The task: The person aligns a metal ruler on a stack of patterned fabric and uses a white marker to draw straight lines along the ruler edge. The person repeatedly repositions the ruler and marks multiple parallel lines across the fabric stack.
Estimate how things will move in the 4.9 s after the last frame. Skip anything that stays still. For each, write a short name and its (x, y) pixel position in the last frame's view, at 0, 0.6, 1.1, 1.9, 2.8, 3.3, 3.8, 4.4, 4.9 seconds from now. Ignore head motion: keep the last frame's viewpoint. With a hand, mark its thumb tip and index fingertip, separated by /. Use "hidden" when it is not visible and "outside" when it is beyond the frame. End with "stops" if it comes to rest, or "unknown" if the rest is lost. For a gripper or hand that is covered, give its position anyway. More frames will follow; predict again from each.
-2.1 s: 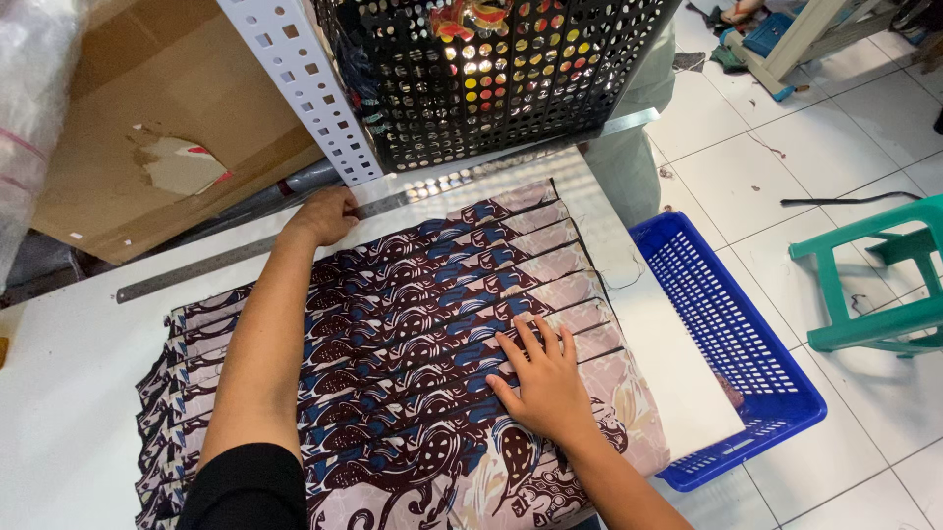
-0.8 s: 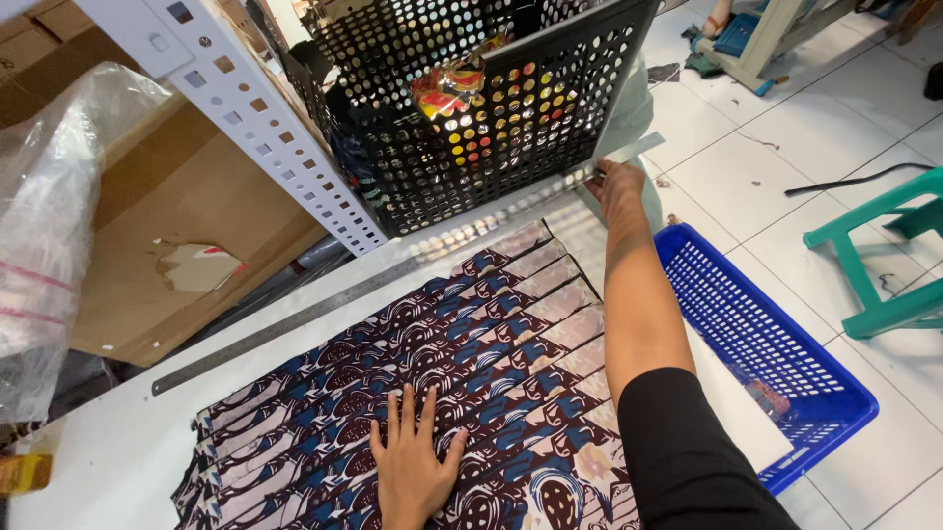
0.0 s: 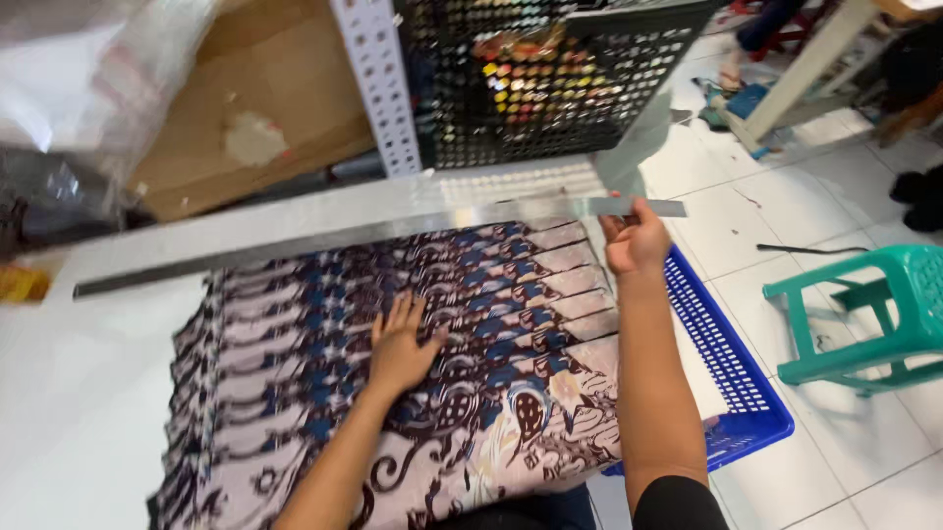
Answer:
long metal ruler: (395, 228) (318, 414) (389, 448) (363, 467) (403, 436) (403, 436) (403, 436) (445, 413) (448, 416)
white tailor's chalk: hidden hidden hidden hidden hidden hidden (476, 195) (570, 358) (581, 384)
left hand: (447, 320)/(422, 285) (244, 435)/(269, 421) (331, 480)/(331, 523) (344, 484)/(298, 465) (322, 474)/(291, 438) (319, 468)/(287, 431) (322, 470)/(291, 432) (320, 472)/(286, 436) (317, 496)/(304, 483)
right hand: (643, 200)/(630, 196) (765, 264)/(747, 267) (749, 312)/(755, 335) (554, 388)/(562, 336) (508, 265)/(510, 255) (476, 190)/(494, 170) (472, 198)/(482, 188) (565, 361)/(568, 336) (575, 384)/(586, 362)

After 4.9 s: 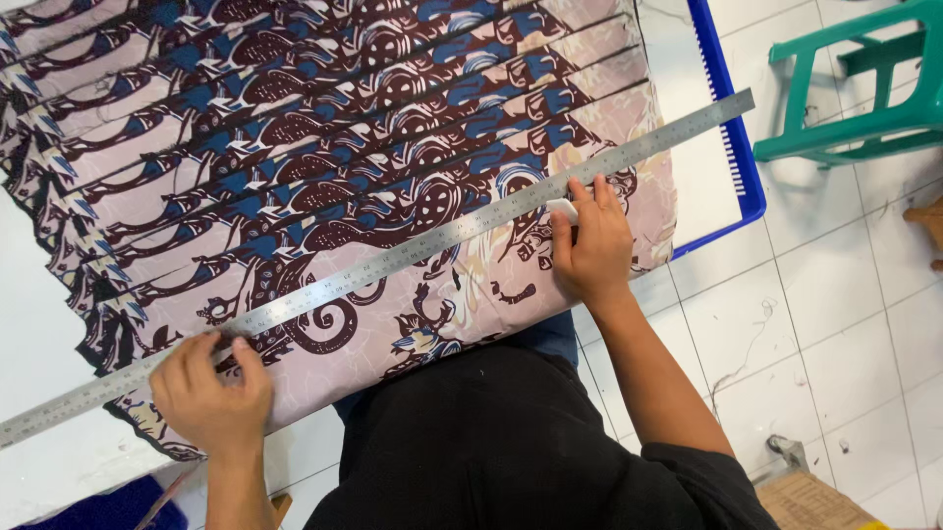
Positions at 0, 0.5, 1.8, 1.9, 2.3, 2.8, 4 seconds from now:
long metal ruler: (401, 256) (404, 235) (389, 223) (388, 223) (366, 226) (329, 241) (277, 274)
white tailor's chalk: (561, 209) (559, 196) (550, 192) (550, 191) (549, 192) (549, 194) (542, 200)
left hand: (233, 345)/(211, 334) (257, 348)/(206, 324) (249, 345)/(178, 322) (249, 341)/(179, 319) (245, 333)/(177, 308) (239, 337)/(172, 314) (229, 347)/(163, 329)
right hand: (555, 208)/(571, 182) (553, 199)/(564, 171) (545, 193)/(553, 162) (546, 193)/(553, 163) (544, 193)/(553, 162) (548, 196)/(552, 162) (536, 200)/(543, 168)

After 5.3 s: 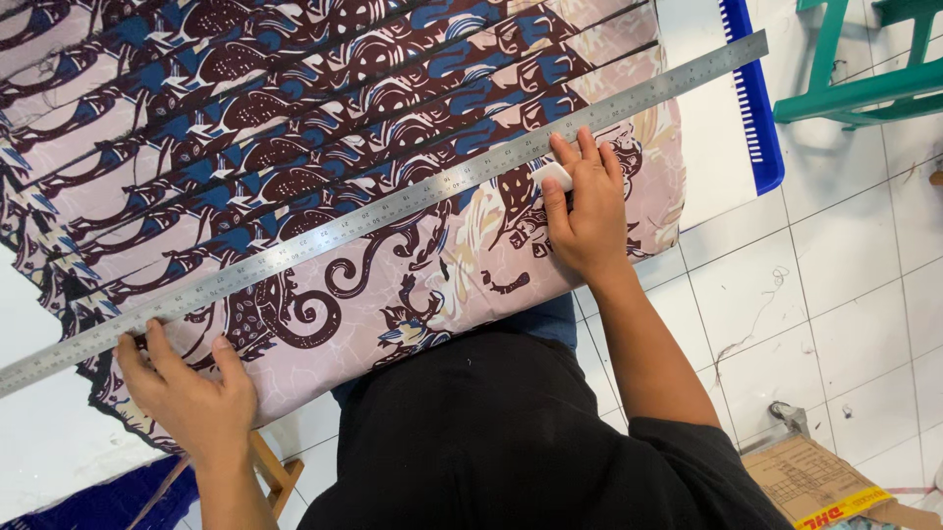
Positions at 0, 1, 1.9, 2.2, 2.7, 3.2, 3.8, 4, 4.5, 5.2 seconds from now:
long metal ruler: (390, 208) (381, 198) (349, 213) (320, 225) (307, 232) (274, 248) (276, 245) (280, 242) (330, 220) (365, 206)
white tailor's chalk: (554, 177) (549, 166) (519, 192) (420, 182) (410, 183) (290, 224) (254, 247) (257, 241) (414, 169) hidden
left hand: (221, 344)/(153, 331) (405, 266)/(358, 217) (401, 269)/(360, 217) (398, 270)/(357, 217) (397, 272)/(357, 220) (388, 276)/(333, 228) (390, 279)/(308, 235) (392, 280)/(311, 234) (401, 272)/(327, 222) (418, 266)/(344, 219)
right hand: (546, 178)/(555, 145) (545, 168)/(553, 135) (513, 193)/(522, 188) (429, 191)/(425, 180) (414, 192)/(413, 178) (307, 219)/(281, 213) (272, 239)/(245, 237) (290, 239)/(249, 236) (445, 160)/(412, 166) (675, 65)/(649, 65)

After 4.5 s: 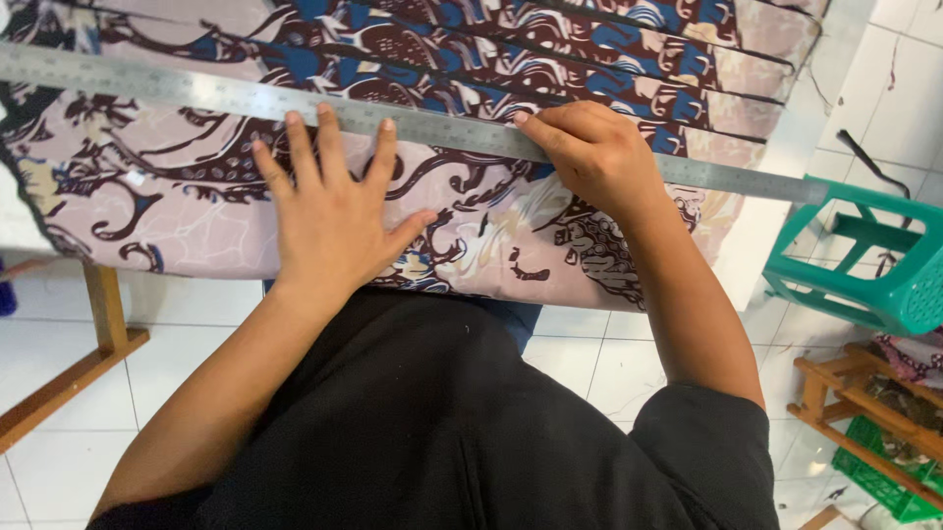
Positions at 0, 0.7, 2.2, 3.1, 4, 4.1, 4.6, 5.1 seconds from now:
long metal ruler: (390, 121) (434, 129) (352, 108) (331, 106) (317, 99) (310, 97) (318, 101) (271, 103)
white tailor's chalk: (514, 122) hidden (477, 177) (454, 176) (309, 72) hidden hidden hidden
left hand: (431, 215)/(384, 120) (450, 217)/(406, 129) (410, 206)/(360, 109) (401, 205)/(347, 106) (374, 183)/(316, 101) (369, 179)/(319, 100) (341, 179)/(260, 95) (304, 181)/(245, 98)
right hand: (545, 132)/(520, 119) (745, 169)/(736, 157) (489, 180)/(482, 176) (461, 176)/(454, 154) (328, 75)/(305, 56) (328, 75)/(299, 57) (341, 82)/(306, 64) (260, 89)/(205, 61)

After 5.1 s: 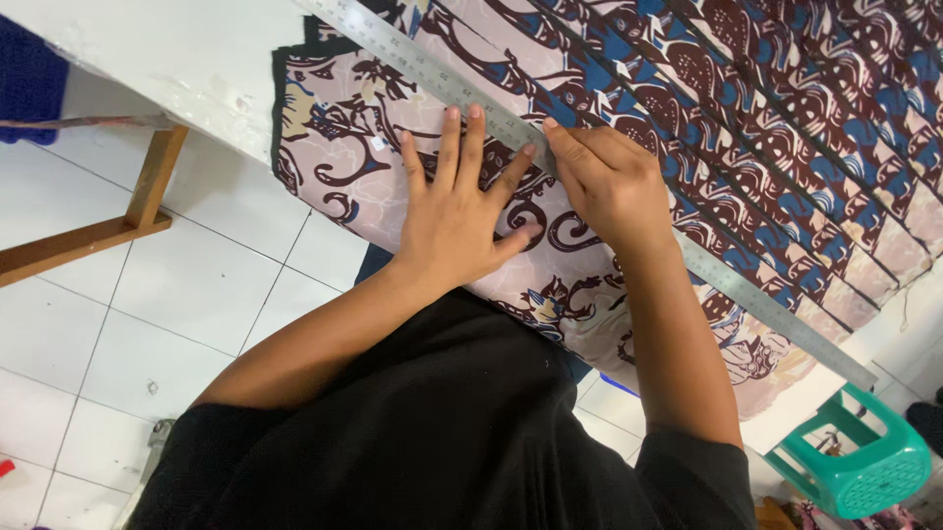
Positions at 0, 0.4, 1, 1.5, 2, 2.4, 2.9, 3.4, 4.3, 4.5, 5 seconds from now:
long metal ruler: (551, 159) (523, 137) (544, 167) (586, 177) (579, 173) (604, 185) (665, 229) (669, 232) (671, 234) (671, 234) (656, 213)
white tailor's chalk: hidden hidden (586, 83) (737, 297) (741, 314) (756, 328) (745, 322) stops
left hand: (536, 228)/(532, 145) (519, 233)/(502, 152) (516, 234)/(504, 134) (543, 222)/(524, 135) (540, 216)/(530, 133) (545, 218)/(537, 133) (533, 214)/(520, 133) (530, 214)/(514, 129) (526, 216)/(513, 128) (527, 215)/(517, 127) (539, 206)/(519, 121)
right hand: (562, 152)/(550, 121) (442, 72)/(414, 35) (597, 97)/(609, 62) (737, 309)/(748, 299) (744, 326)/(754, 315) (758, 336)/(766, 326) (748, 327)/(754, 319) (754, 327)/(758, 319) (752, 330)/(754, 323) (753, 329)/(756, 322) (752, 325)/(760, 315)

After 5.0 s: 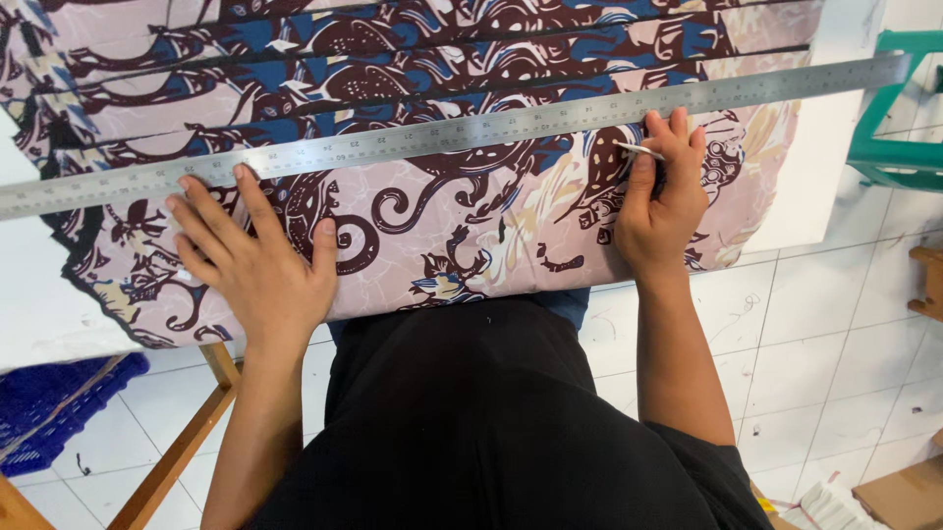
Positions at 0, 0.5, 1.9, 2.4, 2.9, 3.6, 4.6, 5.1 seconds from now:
long metal ruler: (427, 137) (415, 137) (359, 147) (398, 136) (410, 132) (397, 133) (330, 135) (312, 149)
white tailor's chalk: (639, 150) (640, 153) (639, 155) (645, 152) (640, 147) (531, 94) (316, 124) (129, 151)
left hand: (327, 218)/(238, 169) (323, 216)/(234, 166) (322, 219)/(233, 166) (325, 215)/(231, 162) (475, 216)/(434, 138) (475, 212)/(435, 137) (456, 221)/(412, 151) (438, 239)/(402, 171)
right hand: (645, 153)/(645, 137) (645, 153)/(645, 142) (644, 156)/(646, 145) (648, 154)/(646, 141) (647, 148)/(645, 139) (556, 100)/(543, 94) (333, 125)/(318, 113) (144, 154)/(113, 144)

